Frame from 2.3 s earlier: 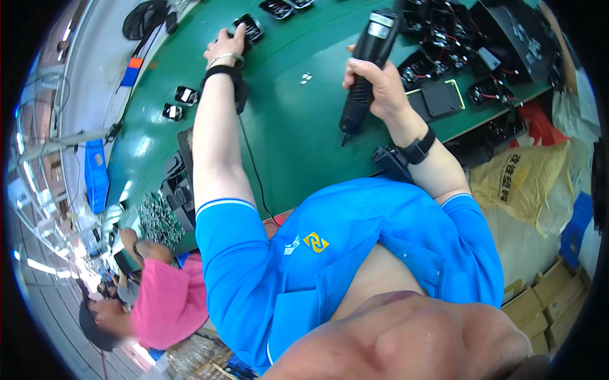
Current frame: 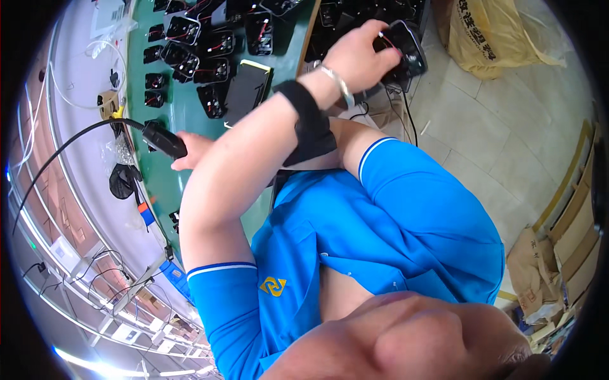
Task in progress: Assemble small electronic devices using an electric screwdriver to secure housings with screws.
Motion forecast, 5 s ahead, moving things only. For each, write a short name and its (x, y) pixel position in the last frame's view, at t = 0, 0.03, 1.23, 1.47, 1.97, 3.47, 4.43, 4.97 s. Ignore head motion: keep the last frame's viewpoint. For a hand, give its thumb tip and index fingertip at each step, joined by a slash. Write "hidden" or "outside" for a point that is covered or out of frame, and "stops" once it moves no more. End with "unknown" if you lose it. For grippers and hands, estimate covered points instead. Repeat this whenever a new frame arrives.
black electric screwdriver: (166, 142) (164, 141) (191, 138) (193, 140) (188, 136) (213, 143) stops
left hand: (392, 55)/(380, 29) (395, 46)/(382, 21) (347, 173)/(347, 135) (241, 211)/(230, 199) (228, 154)/(210, 142) (242, 169)/(231, 155) stops
right hand: (176, 160)/(177, 135) (177, 161)/(178, 136) (179, 166)/(181, 143) (179, 154)/(182, 139) (194, 162)/(194, 138) outside outside outside

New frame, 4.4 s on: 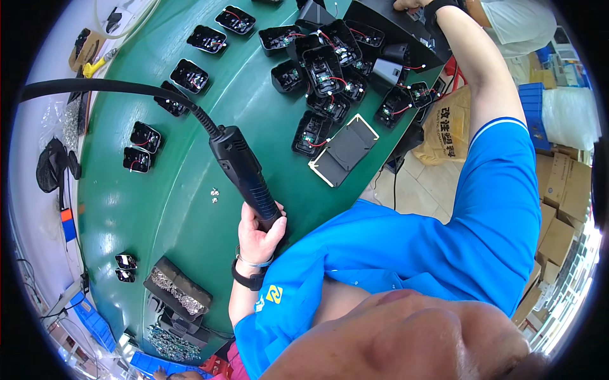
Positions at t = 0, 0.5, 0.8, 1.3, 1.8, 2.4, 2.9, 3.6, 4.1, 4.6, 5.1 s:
black electric screwdriver: (245, 177) (245, 176) (245, 176) (244, 177) (245, 176) (246, 171) (267, 157) (265, 157) (259, 165) (258, 164) (249, 155)
small square metal plates: hidden hidden hidden hidden hidden hidden hidden hidden hidden outside (276, 160)
left hand: (284, 219)/(268, 199) (282, 221)/(266, 197) (283, 220)/(267, 197) (284, 220)/(269, 200) (284, 220)/(269, 199) (284, 219)/(268, 196) (293, 213)/(272, 183) (291, 212)/(270, 182) (288, 214)/(264, 183) (285, 210)/(267, 186) (285, 200)/(264, 175)
right hand: (402, 9)/(408, 11) (419, 20)/(422, 19) (414, 21)/(417, 18) (421, 15)/(423, 16) (419, 20)/(419, 21) (427, 34)/(426, 30) (424, 29)/(417, 21) (430, 27)/(430, 18) (421, 27)/(415, 19) outside (288, 153)/(279, 143)

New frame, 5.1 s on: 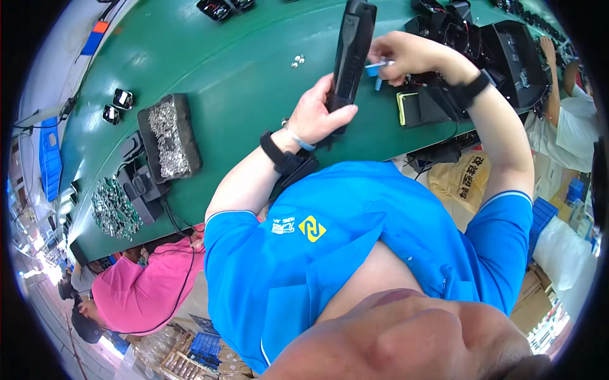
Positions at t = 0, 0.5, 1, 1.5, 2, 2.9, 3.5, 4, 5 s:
black electric screwdriver: (351, 55) (338, 76) (428, 93) (426, 104) (429, 108) (430, 106) (430, 105) (427, 112) (424, 117)
black plastic device housing: (214, 8) (214, 8) (214, 8) (214, 8) (214, 8) (214, 8) (248, 44) (299, 105) (296, 115)
small square metal plates: (377, 72) (352, 75) stops
square metal plate with hole: hidden hidden (336, 70) hidden hidden hidden hidden (299, 99) (302, 100)
left hand: (354, 111)/(347, 81) (353, 101)/(345, 78) (359, 110)/(354, 80) (343, 73)/(336, 64) (181, 4)/(179, 5) (191, 12)/(184, 7) (215, 20)/(200, 8) (305, 123)/(296, 72) (297, 93)/(302, 78)
right hand: (383, 77)/(380, 66) (374, 75)/(380, 34) (413, 78)/(416, 44) (403, 96)/(422, 59) (398, 102)/(422, 66) unknown

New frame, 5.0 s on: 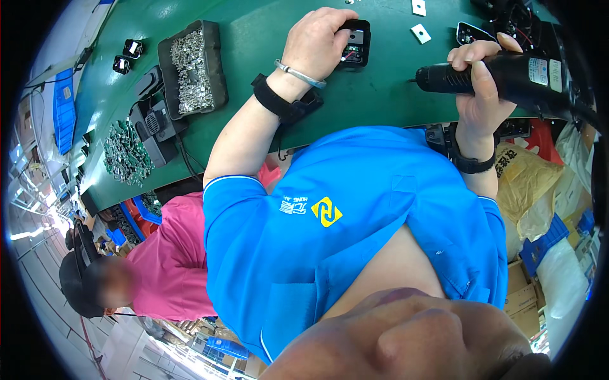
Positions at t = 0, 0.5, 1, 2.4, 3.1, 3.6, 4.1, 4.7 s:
black electric screwdriver: (497, 79) (497, 73) (495, 75) (484, 71) (490, 69) (478, 68) (473, 68) (459, 73)
black plastic device housing: (354, 44) (347, 39) (347, 39) (347, 39) (352, 41) (367, 61) (366, 62) (365, 69)
square metal plate with hole: (356, 37) (353, 34) (353, 34) (353, 34) (355, 34) (368, 54) (367, 54) (367, 60)
small silver screw: hidden hidden hidden (357, 48) (377, 45) (372, 52) (369, 54) (356, 59)
left hand: (350, 30)/(357, 16) (321, 1)/outside (345, 1)/outside (342, 39)/(366, 47) (354, 65)/(355, 4) (371, 94)/(368, 13) (372, 92)/(369, 12) (371, 94)/(378, 34)
right hand: (480, 68)/(501, 35) (469, 67)/(489, 26) (466, 63)/(487, 26) (581, 161)/(573, 121) (567, 121)/(553, 84) (562, 126)/(548, 86) (558, 125)/(541, 79) (521, 148)/(546, 61)

